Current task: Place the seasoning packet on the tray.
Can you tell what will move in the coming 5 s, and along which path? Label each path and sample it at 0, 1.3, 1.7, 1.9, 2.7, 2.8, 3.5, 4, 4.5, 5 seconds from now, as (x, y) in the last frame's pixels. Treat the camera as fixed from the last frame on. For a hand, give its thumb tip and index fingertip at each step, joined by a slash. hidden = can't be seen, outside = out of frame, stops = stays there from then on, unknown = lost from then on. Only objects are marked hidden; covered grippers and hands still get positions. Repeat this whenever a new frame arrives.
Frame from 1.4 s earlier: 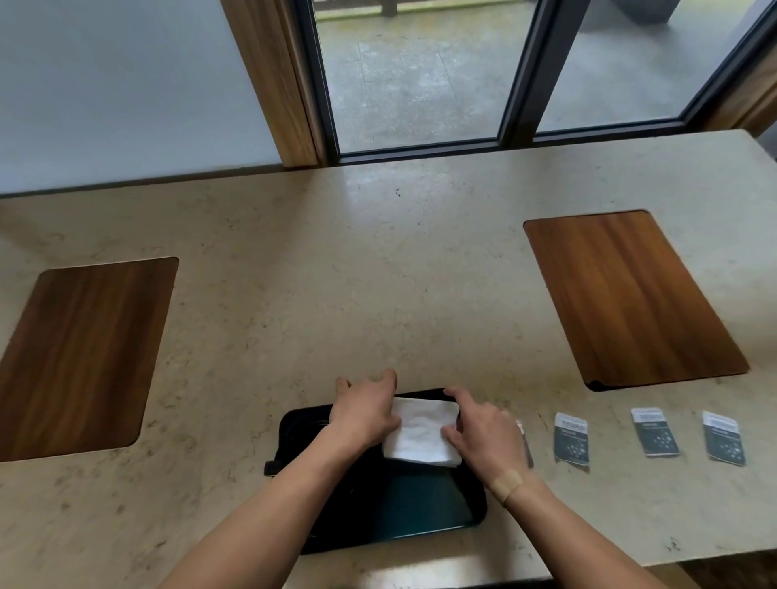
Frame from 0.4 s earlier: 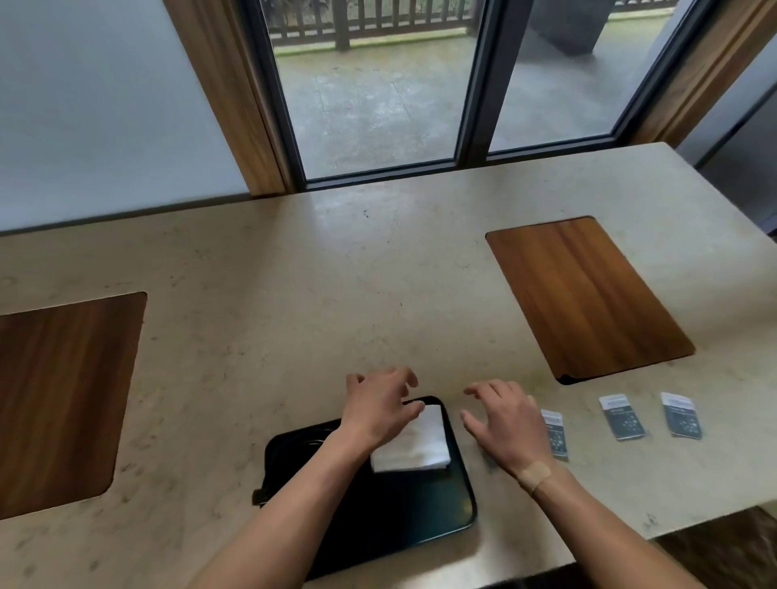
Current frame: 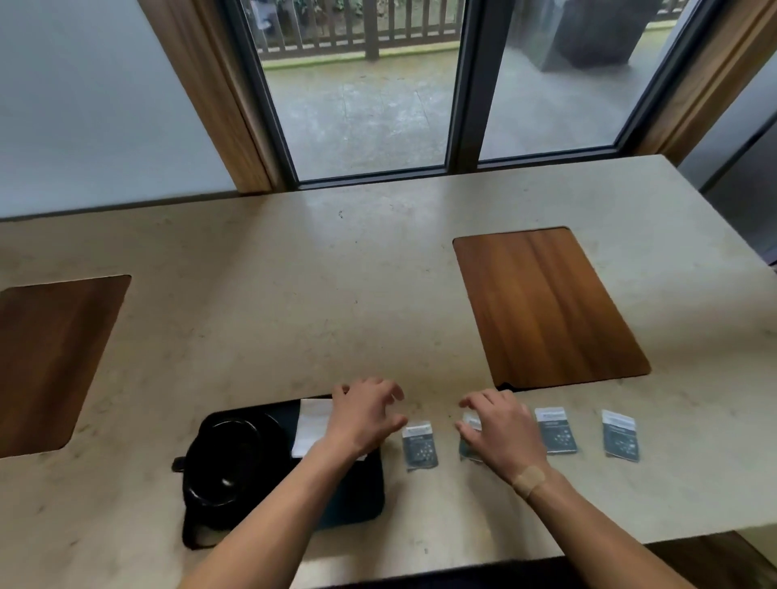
grey seasoning packet: (419, 446) (427, 444) (423, 440) (425, 438) (553, 427) (561, 426) (573, 425) stops
grey seasoning packet: (469, 438) (476, 440) (473, 441) (480, 446) (615, 433) (623, 435) (627, 434) (626, 433) (628, 437) (627, 440)
left hand: (407, 410)/(402, 393) (423, 446)/(415, 426) (418, 429)/(417, 420) (418, 426)/(422, 417) (545, 421)/(543, 408) (552, 421)/(549, 408) (559, 420)/(553, 401) (560, 423)/(551, 402) (561, 428)/(553, 408) (563, 428)/(559, 418)
right hand: (454, 416)/(458, 401) (470, 441)/(478, 422) (474, 440)/(476, 435) (484, 441)/(485, 438) (616, 433)/(614, 428) (620, 436)/(617, 428) (617, 433)/(614, 400) (616, 433)/(614, 406) (620, 435)/(621, 416) (621, 432)/(617, 420)

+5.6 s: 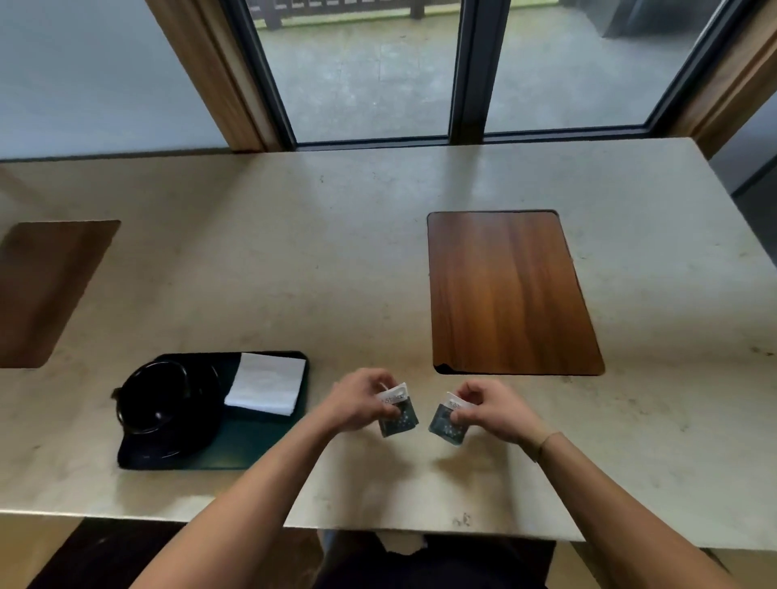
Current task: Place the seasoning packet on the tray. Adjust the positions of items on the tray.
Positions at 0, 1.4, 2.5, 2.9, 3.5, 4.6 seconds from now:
grey seasoning packet: (397, 410) (242, 440) (246, 443) (246, 442) (235, 444) (235, 444)
grey seasoning packet: (450, 418) (273, 442) (266, 442) stops
left hand: (396, 412)/(397, 397) (233, 438)/(248, 420) (234, 426)/(243, 405) (234, 428)/(241, 407) (230, 416)/(234, 395) (100, 417)/(99, 394)
right hand: (451, 416)/(454, 408) (276, 435)/(277, 425) (268, 430)/(280, 410) (267, 425)/(277, 409) (260, 414)/(271, 395) (205, 396)/(212, 363)

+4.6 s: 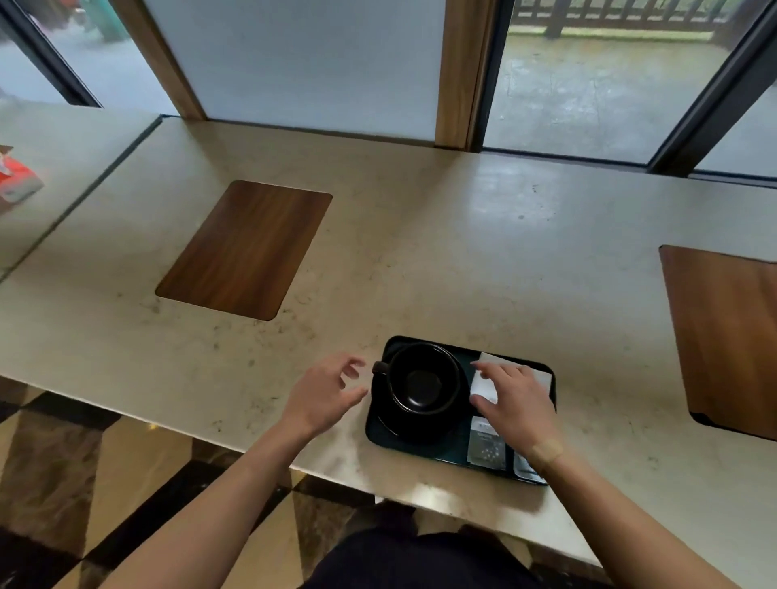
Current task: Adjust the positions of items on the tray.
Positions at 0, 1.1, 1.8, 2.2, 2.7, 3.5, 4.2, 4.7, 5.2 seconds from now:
left hand: (370, 387)/(367, 364) (379, 365)/(391, 346) (382, 383)/(378, 355) (385, 364)/(392, 344) (393, 352)/(403, 336) (383, 360)/(395, 342) (380, 379)/(383, 349) (381, 367)/(394, 341) (380, 363)/(401, 340)
right hand: (471, 391)/(474, 359) (455, 410)/(463, 377) (460, 357)/(448, 336) (465, 376)/(455, 338) (458, 392)/(466, 369) (467, 383)/(460, 341) (459, 381)/(454, 345) (455, 402)/(461, 363) (454, 409)/(466, 376)

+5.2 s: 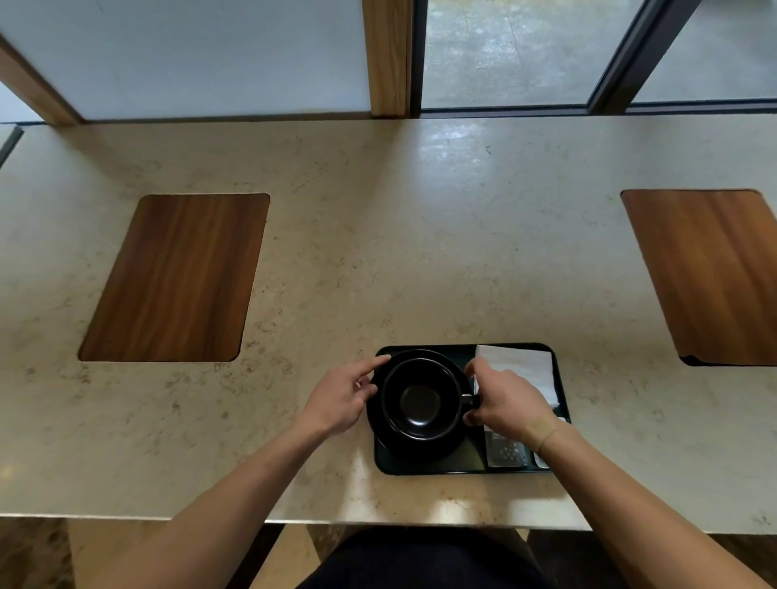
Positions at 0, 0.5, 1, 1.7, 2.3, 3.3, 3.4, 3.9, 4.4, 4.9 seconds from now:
grey seasoning packet: (541, 460) (541, 460) (541, 460) (541, 460) (541, 460) (541, 460) (541, 460) (541, 460) (541, 460) (538, 439)
left hand: (374, 384)/(391, 353) (375, 384)/(389, 352) (378, 371)/(384, 345) (483, 358)/(484, 337) (502, 372)/(499, 350) (499, 372)/(495, 350) (498, 371)/(495, 350) (497, 370)/(494, 349) (500, 385)/(494, 365) (484, 440)/(488, 416)
right hand: (464, 415)/(468, 376) (464, 418)/(466, 377) (481, 412)/(475, 375) (551, 373)/(551, 347) (545, 390)/(547, 369) (538, 394)/(542, 371) (537, 396)/(542, 373) (536, 399)/(541, 373) (541, 411)/(543, 384) (542, 465)/(540, 431)

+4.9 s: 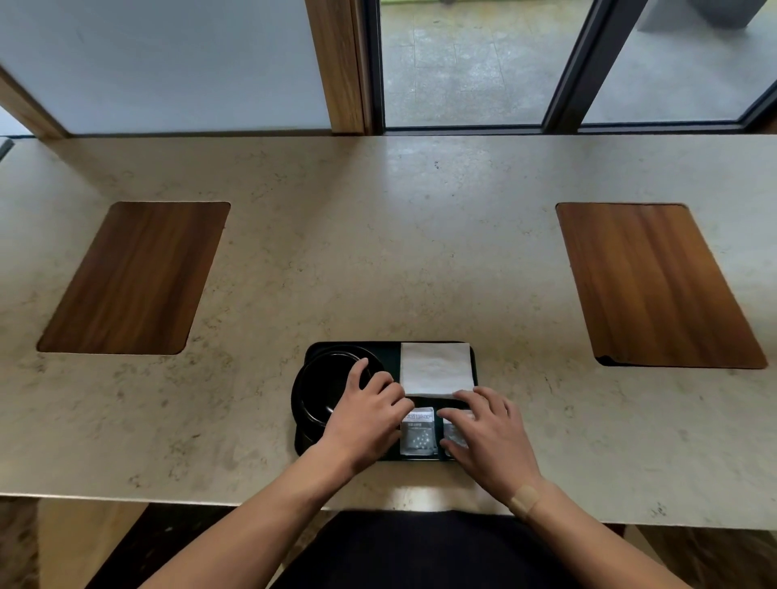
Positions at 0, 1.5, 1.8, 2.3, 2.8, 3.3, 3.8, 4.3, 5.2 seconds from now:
left hand: (395, 428)/(402, 406) (391, 425)/(394, 403) (390, 422)/(394, 402) (381, 423)/(394, 402) (384, 418)/(402, 397) (439, 444)/(444, 406) (436, 439)/(453, 403) (442, 432)/(455, 403) (448, 435)/(458, 399)
right hand: (449, 453)/(449, 422) (440, 449)/(442, 431) (436, 447)/(439, 434) (438, 452)/(441, 437) (443, 439)/(444, 427) (471, 441)/(475, 409) (466, 440)/(472, 400) stops

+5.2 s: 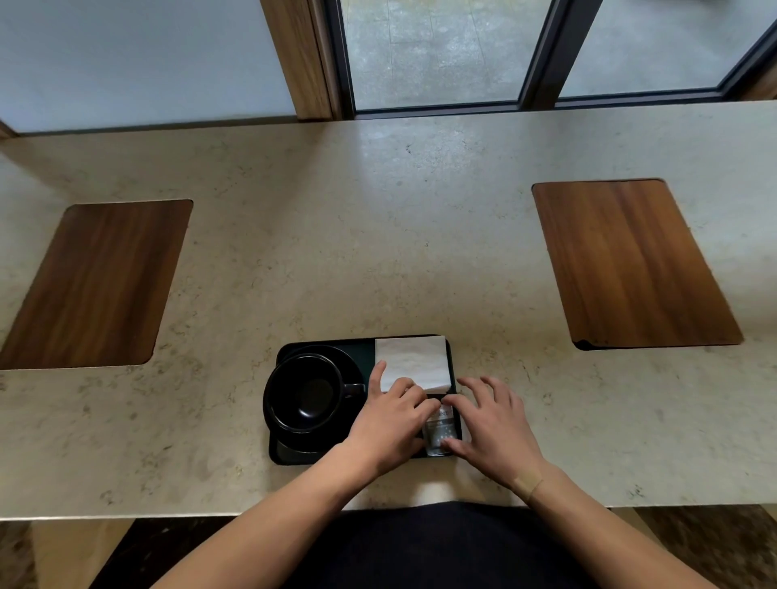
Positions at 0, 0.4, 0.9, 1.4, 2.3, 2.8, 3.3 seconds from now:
left hand: (424, 432)/(434, 394) (422, 430)/(437, 392) (389, 422)/(402, 393) (382, 420)/(393, 395) (368, 426)/(392, 396) (368, 427)/(395, 395) (369, 418)/(395, 389)
right hand: (441, 438)/(447, 397) (443, 440)/(450, 401) (439, 440)/(450, 401) (426, 447)/(432, 410) (415, 455)/(419, 431) (418, 458)/(420, 434) (423, 444)/(425, 429)

